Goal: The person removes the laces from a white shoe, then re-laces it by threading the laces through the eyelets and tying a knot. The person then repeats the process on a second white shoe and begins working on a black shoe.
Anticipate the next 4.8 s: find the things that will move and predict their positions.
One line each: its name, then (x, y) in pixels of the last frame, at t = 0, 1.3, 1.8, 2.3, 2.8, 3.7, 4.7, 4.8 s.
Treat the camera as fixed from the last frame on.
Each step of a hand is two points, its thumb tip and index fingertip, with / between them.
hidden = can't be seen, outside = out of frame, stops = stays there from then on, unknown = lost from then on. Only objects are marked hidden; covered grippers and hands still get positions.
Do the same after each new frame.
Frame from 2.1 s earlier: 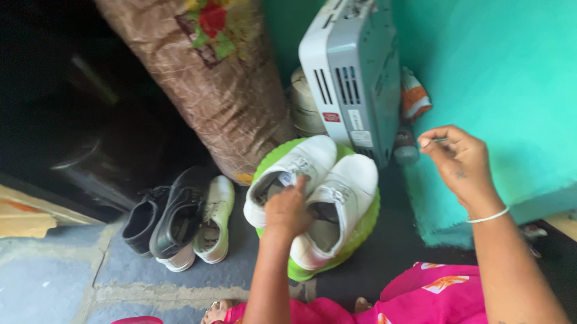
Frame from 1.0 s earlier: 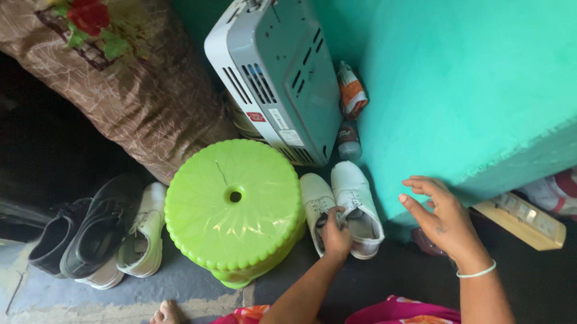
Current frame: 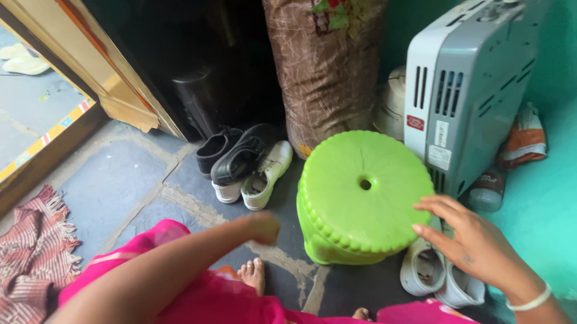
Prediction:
black lace-up shoe: (243, 155) (345, 120) (421, 180) (421, 177) (423, 179) (418, 189) stops
left hand: (265, 239)/(262, 239) (334, 101)/(335, 112) (416, 151)/(407, 165) (421, 173)/(412, 186) (424, 169)/(430, 166) (417, 170)/(417, 165) (419, 175)/(423, 174) (424, 174)/(423, 174)
right hand: (419, 231)/(421, 210) (466, 251)/(471, 229) (465, 248)/(466, 222) (436, 212)/(443, 197) (413, 202)/(415, 186) (444, 207)/(443, 194) (444, 190)/(446, 189) (443, 189)/(444, 192)

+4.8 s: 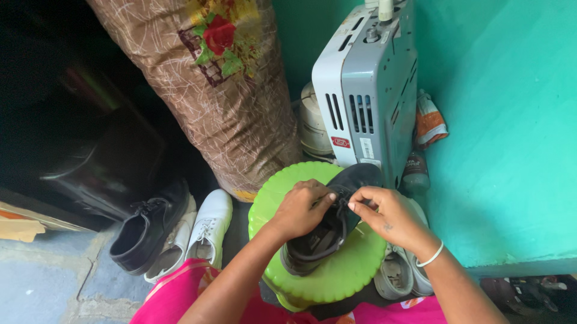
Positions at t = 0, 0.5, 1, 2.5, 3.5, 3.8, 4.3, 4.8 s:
left hand: (332, 199)/(332, 197) (344, 217)/(343, 202) (342, 213)/(341, 189) (328, 212)/(354, 194) (349, 217)/(337, 217) (344, 214)/(337, 211) (347, 209)/(350, 213) (348, 214)/(347, 209)
right hand: (352, 208)/(355, 208) (379, 211)/(374, 204) (346, 201)/(351, 201) (349, 235)/(334, 221) (365, 210)/(364, 202) (361, 216)/(364, 214) (354, 225)/(356, 223) (354, 203)/(352, 201)

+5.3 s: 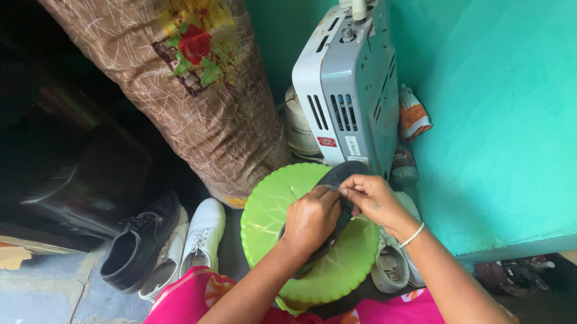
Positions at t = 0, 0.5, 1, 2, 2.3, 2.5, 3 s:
left hand: (337, 203)/(335, 200) (335, 204)/(333, 198) (329, 201)/(331, 205) (326, 213)/(328, 211) (324, 216)/(326, 214) (327, 215)/(324, 213) (332, 205)/(333, 213)
right hand: (342, 192)/(339, 195) (345, 192)/(339, 188) (341, 210)/(342, 196) (362, 197)/(363, 199) (363, 196)/(364, 196) (358, 210)/(361, 207) (343, 220)/(347, 216)

